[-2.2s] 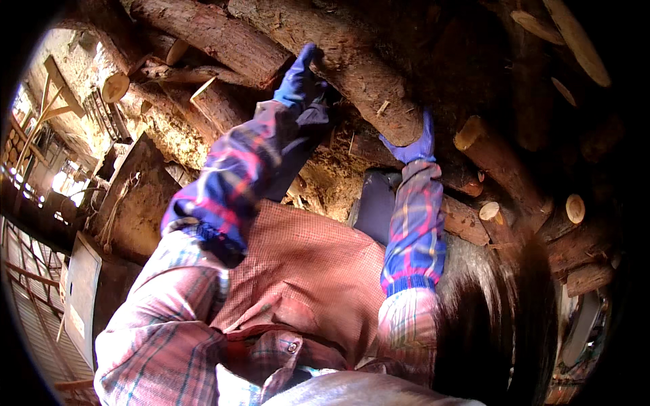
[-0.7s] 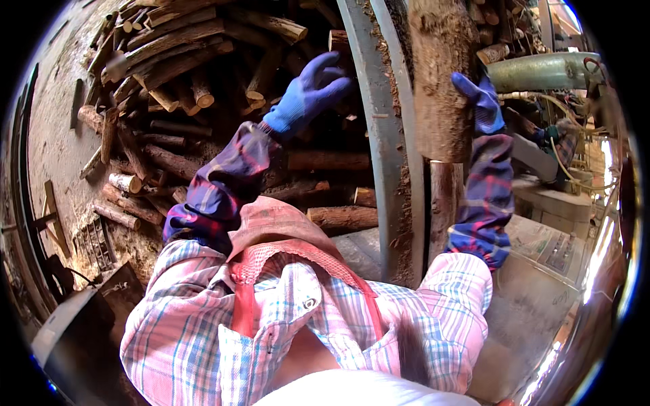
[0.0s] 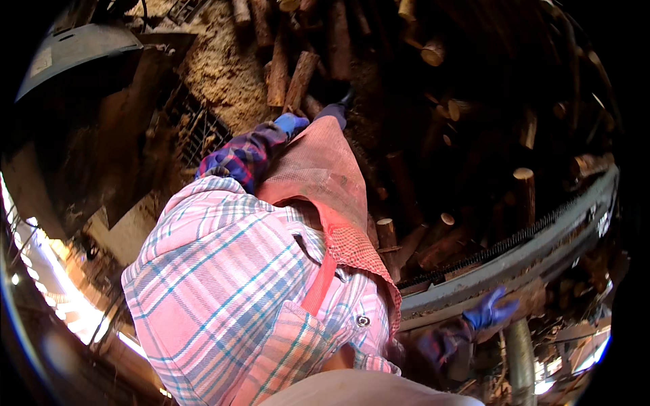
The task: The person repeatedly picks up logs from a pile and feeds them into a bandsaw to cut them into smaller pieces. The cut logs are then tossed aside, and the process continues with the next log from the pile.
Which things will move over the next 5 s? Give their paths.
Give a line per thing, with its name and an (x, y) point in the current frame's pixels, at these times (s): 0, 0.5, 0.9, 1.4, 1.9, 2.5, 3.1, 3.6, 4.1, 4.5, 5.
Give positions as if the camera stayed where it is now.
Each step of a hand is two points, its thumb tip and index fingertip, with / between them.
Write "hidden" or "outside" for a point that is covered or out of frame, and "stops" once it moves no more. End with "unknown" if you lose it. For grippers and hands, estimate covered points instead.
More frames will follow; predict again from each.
thick rough-barked log: (516, 304) hidden hidden hidden (414, 327) (414, 327) hidden hidden hidden hidden hidden
reddish-brown log: (340, 46) (340, 46) (337, 48) (346, 79) (485, 184) (506, 281) hidden hidden hidden (426, 319) (426, 319)
reddish-brown log: outside outside outside outside outside outside outside (324, 1) outside (408, 128) (513, 319)
left hand: (309, 122)/(304, 129) (326, 86)/(326, 90) (331, 57)/(333, 61) (349, 82)/(353, 84) (482, 185)/(482, 150) (338, 113)/(333, 109) (326, 55)/(312, 49) (328, 5)/outside (346, 6)/outside (385, 145)/(382, 143) (430, 226)/(443, 207)
right hand: (499, 286)/(515, 298) (348, 88)/(365, 86) (332, 69)/(342, 60) (356, 96)/(345, 103) (460, 206)/(455, 184) (474, 289)/(491, 294) (384, 158)/(397, 148) (381, 157)/(391, 154) (373, 90)/(372, 92) (409, 131)/(398, 121) (518, 312)/(532, 312)

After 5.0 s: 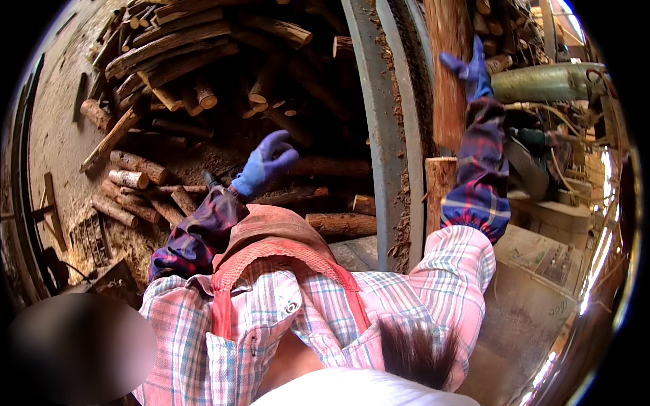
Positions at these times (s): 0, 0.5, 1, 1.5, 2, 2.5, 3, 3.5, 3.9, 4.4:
reddish-brown log: (450, 66) (391, 76) (391, 76) (391, 76) (391, 76) (391, 76) hidden hidden hidden hidden
short log with whitish bark: (129, 179) (129, 179) (129, 179) (128, 179) (189, 175) (378, 25) (389, 30) hidden hidden hidden
orange-brown log: (185, 201) (185, 201) (185, 201) (185, 201) (185, 201) (185, 201) (185, 201) (185, 201) (184, 202) (189, 227)
left hand: (293, 156)/(286, 135) (190, 185)/(186, 188) (142, 182)/(137, 200) (139, 184)/(131, 177) (175, 197)/(189, 192) (235, 156)/(230, 150) (215, 176)/(206, 174) (158, 183)/(157, 193) (181, 183)/(171, 184) (188, 223)/(178, 220)
right hand: (445, 59)/(459, 42) (312, 93)/(321, 71) (247, 172)/(255, 167) (245, 178)/(255, 178) (190, 176)/(186, 183) (391, 8)/outside (400, 54)/(417, 39) (235, 186)/(241, 180) (248, 177)/(257, 178) (231, 164)/(238, 164)

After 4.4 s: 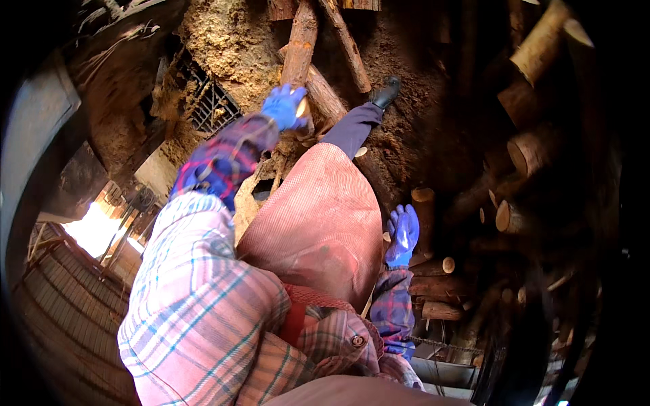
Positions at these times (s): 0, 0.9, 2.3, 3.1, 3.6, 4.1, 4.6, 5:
orange-brown log: (301, 114) (434, 402) hidden hidden (425, 313) hidden hidden hidden
brown log with yellow patch: (325, 96) (325, 96) (334, 77) (327, 134) (472, 330) (491, 314) outside outside
left hand: (304, 123)/(303, 92) (352, 353)/(374, 355) (352, 84)/(322, 91) (323, 134)/(332, 141) (438, 182)/(454, 156) (290, 81)/(282, 82) (301, 120)/(294, 114) (286, 93)/(278, 97)
right hand: (404, 215)/(407, 207) (449, 396)/(468, 389) (408, 215)/(417, 214) (351, 141)/(329, 131) (493, 282)/(504, 274) (505, 270)/(511, 285) (468, 257)/(479, 272) (364, 187)/(370, 183)

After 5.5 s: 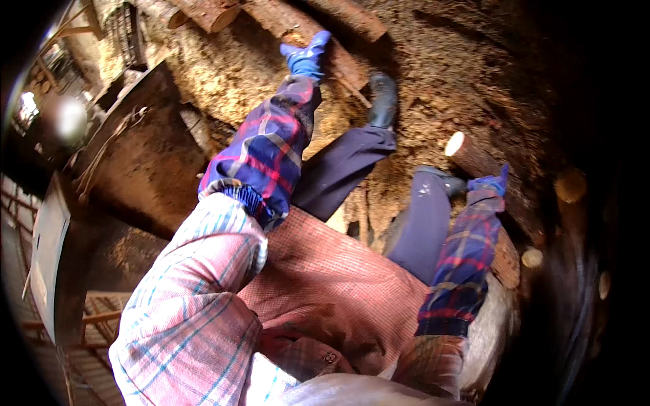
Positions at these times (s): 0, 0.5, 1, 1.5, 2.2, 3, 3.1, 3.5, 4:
slim orange-brown log: (305, 39) (145, 146) outside outside hidden hidden hidden hidden hidden
slim dark knotty log: (493, 178) (462, 311) hidden hidden hidden hidden hidden hidden hidden
left hand: (324, 41)/(307, 39) (201, 91)/(234, 77) (245, 247)/(306, 244) (327, 356)/(453, 231) unknown
right hand: (498, 159)/(480, 145) (482, 259)/(462, 240) outside/(535, 369) unknown

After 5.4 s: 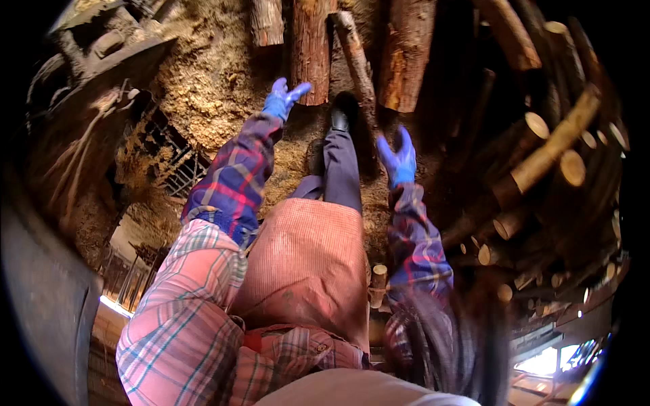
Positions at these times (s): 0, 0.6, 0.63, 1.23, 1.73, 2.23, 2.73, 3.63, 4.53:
red stringy-barked log: (311, 51) (309, 30) (309, 41) outside outside hidden hidden hidden hidden
thick brown log: (408, 51) (408, 51) (408, 51) (408, 51) (408, 51) (408, 51) (412, 77) outside hidden
left hand: (293, 81)/(289, 80) (278, 83)/(289, 58) (268, 93)/(279, 59) (318, 400)/(338, 373) outside (359, 180)/(352, 182) (384, 54)/(389, 46) outside (305, 101)/(296, 92)
right hand: (375, 142)/(394, 131) (318, 72)/(315, 89) (314, 69)/(312, 89) (415, 356)/(414, 337) (432, 365)/(437, 356) (407, 245)/(398, 254) (382, 85)/(417, 75) (429, 401)/(439, 388) (412, 186)/(441, 181)

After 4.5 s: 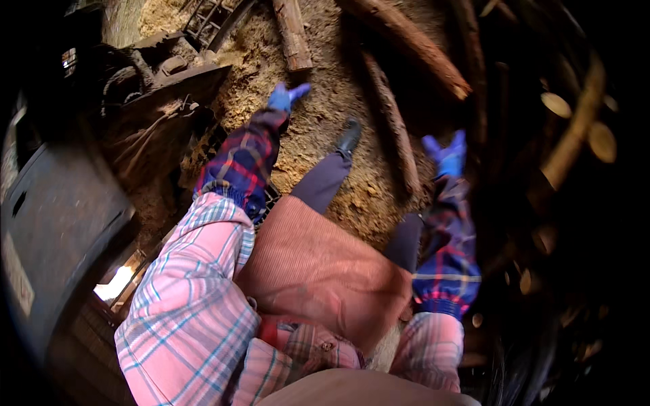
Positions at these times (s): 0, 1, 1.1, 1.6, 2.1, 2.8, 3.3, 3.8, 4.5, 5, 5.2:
slim pale-barked log: (291, 33) (346, 80) (366, 90) (415, 106) (415, 106) (415, 106) (386, 62) (393, 268) outside outside outside
reddish log with yellow scar: (411, 46) (411, 230) (415, 250) outside outside outside outside outside outside hidden hidden
left hand: (301, 84)/(294, 80) (337, 88)/(344, 90) (367, 107)/(371, 114) outside/(457, 390) (439, 404)/(457, 391) (348, 210)/(348, 205) (351, 173)/(353, 169) (400, 208)/(409, 221) outside (404, 288)/(400, 273) (351, 225)/(350, 224)
right hand: (425, 138)/(458, 129) (422, 245)/(398, 228) (417, 266)/(398, 245) outside/(435, 399) outside (431, 283)/(478, 275) (400, 112)/(419, 86) (399, 255)/(374, 240) outside (408, 404)/outside (428, 404)/outside

